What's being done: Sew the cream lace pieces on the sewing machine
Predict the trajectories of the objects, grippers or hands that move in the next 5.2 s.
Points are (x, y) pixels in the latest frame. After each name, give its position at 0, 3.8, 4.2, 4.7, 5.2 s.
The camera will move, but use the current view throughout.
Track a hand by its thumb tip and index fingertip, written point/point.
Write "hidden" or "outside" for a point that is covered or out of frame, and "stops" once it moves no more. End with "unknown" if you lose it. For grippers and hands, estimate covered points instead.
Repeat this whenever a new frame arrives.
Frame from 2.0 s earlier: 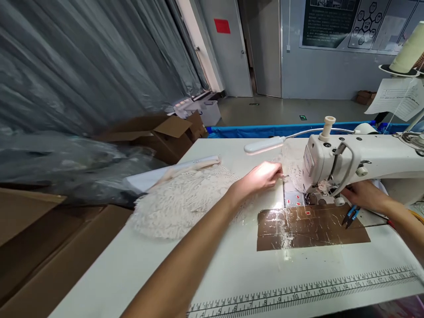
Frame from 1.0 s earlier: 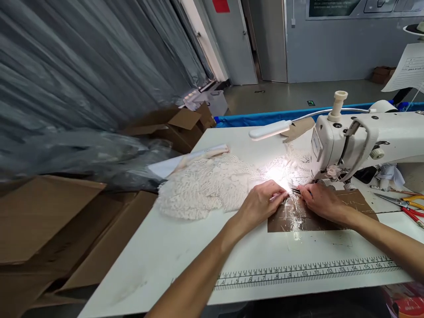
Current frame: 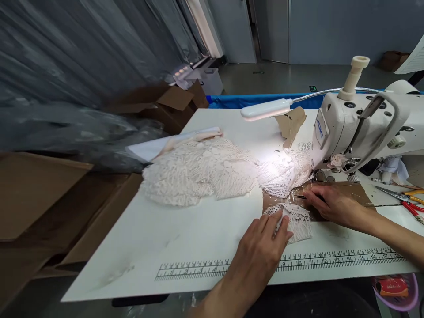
blue thread snips: (303, 196) (379, 196) stops
cream lace piece: (289, 222) (265, 242) stops
cream lace piece: (285, 172) (299, 191) (296, 185) (297, 174) (296, 175)
left hand: (288, 230)/(290, 217) (308, 208)/(313, 191) (309, 195)/(310, 183) (309, 183)/(312, 177) (308, 182)/(314, 174)

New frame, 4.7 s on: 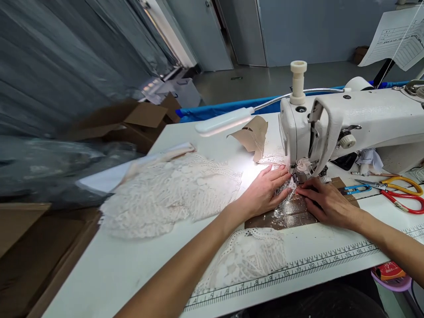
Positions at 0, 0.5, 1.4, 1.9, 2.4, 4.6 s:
cream lace piece: (277, 179) (277, 181) (273, 175) (275, 178) (270, 170) (266, 176)
brown paper pattern piece: (251, 137) (251, 137) (251, 137) (251, 137) (249, 109) (229, 120)
left hand: (290, 187)/(294, 180) (289, 186)/(295, 176) (290, 189)/(295, 186) (271, 164)/(275, 158) (269, 140)/(274, 141) (253, 152)/(255, 143)
right hand: (307, 199)/(294, 191) (308, 199)/(296, 192) (319, 190)/(309, 192) (319, 194)/(308, 193) (316, 195)/(307, 196) unknown

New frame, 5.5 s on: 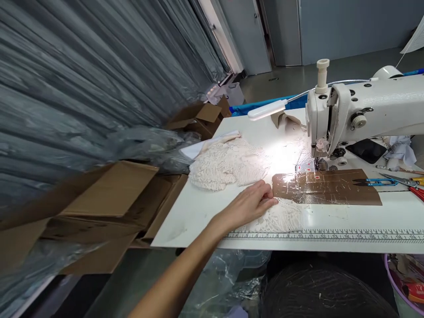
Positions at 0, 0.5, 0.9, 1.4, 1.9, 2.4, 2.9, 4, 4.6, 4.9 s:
cream lace piece: (273, 217) (291, 194) (297, 186) (293, 182) (292, 195) (294, 194) (294, 194) (295, 190) (292, 194) (294, 196)
left hand: (277, 199)/(268, 203) (306, 179)/(307, 183) (304, 164)/(306, 160) (312, 185)/(315, 186) (310, 183)/(308, 180) (310, 182)/(307, 171) (312, 183)/(308, 172) (311, 183)/(311, 171) (310, 190)/(307, 199) (313, 190)/(308, 199)

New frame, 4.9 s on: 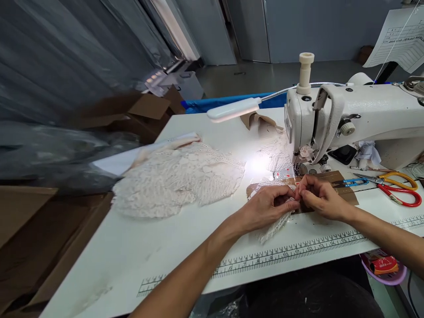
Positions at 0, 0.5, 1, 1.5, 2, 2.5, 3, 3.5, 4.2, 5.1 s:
cream lace piece: (277, 210) (286, 202) (291, 200) (290, 200) (290, 196) (292, 198) (288, 200) (286, 197) (286, 204) (289, 201)
left hand: (299, 202)/(293, 211) (295, 194)/(295, 190) (296, 195)/(297, 194) (302, 201)/(301, 200) (297, 200)/(292, 205) (299, 203)/(294, 209) (298, 203)/(295, 207) (301, 211)/(295, 217) (294, 205)/(290, 207) (293, 186)/(286, 189)
right hand: (298, 193)/(301, 197) (307, 198)/(309, 200) (312, 189)/(312, 192) (310, 189)/(312, 190) (306, 217)/(307, 222) (301, 208)/(294, 197) (307, 198)/(306, 202) (308, 217)/(299, 217) (320, 189)/(322, 192) (294, 190)/(299, 197)

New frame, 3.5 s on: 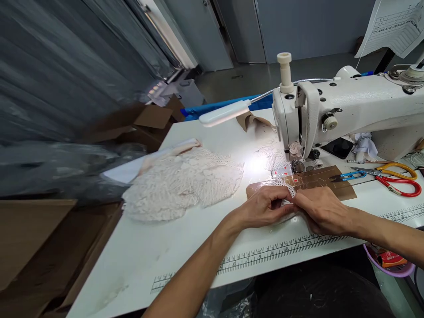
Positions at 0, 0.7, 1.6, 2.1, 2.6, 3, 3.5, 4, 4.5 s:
cream lace piece: (282, 194) (283, 200) (284, 198) (287, 198) (288, 203) (286, 207) (289, 198) (284, 198) (283, 196)
left hand: (297, 207)/(291, 213) (290, 202)/(287, 203) (287, 183)/(282, 186) (294, 192)/(286, 180) (286, 195)/(287, 190) (299, 199)/(291, 204) (293, 187)/(287, 178) (285, 185)/(281, 172) (283, 176)/(271, 167)
right hand: (304, 213)/(296, 213) (315, 185)/(318, 187) (289, 187)/(295, 194) (293, 182)/(296, 190) (291, 184)/(298, 188) (296, 191)/(297, 196) (306, 184)/(308, 177) (287, 190)/(290, 193) (288, 186)/(292, 193)

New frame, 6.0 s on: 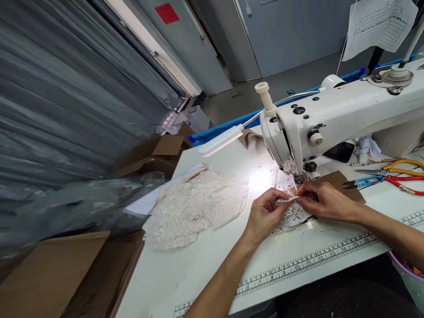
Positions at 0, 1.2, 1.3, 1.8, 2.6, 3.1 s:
left hand: (293, 201)/(288, 202) (285, 202)/(291, 208) (285, 203)/(291, 208) (290, 205)/(293, 209) (289, 202)/(295, 199) (286, 204)/(291, 208)
right hand: (297, 199)/(296, 201) (299, 189)/(303, 199) (300, 188)/(304, 198) (298, 202)/(297, 204) stops

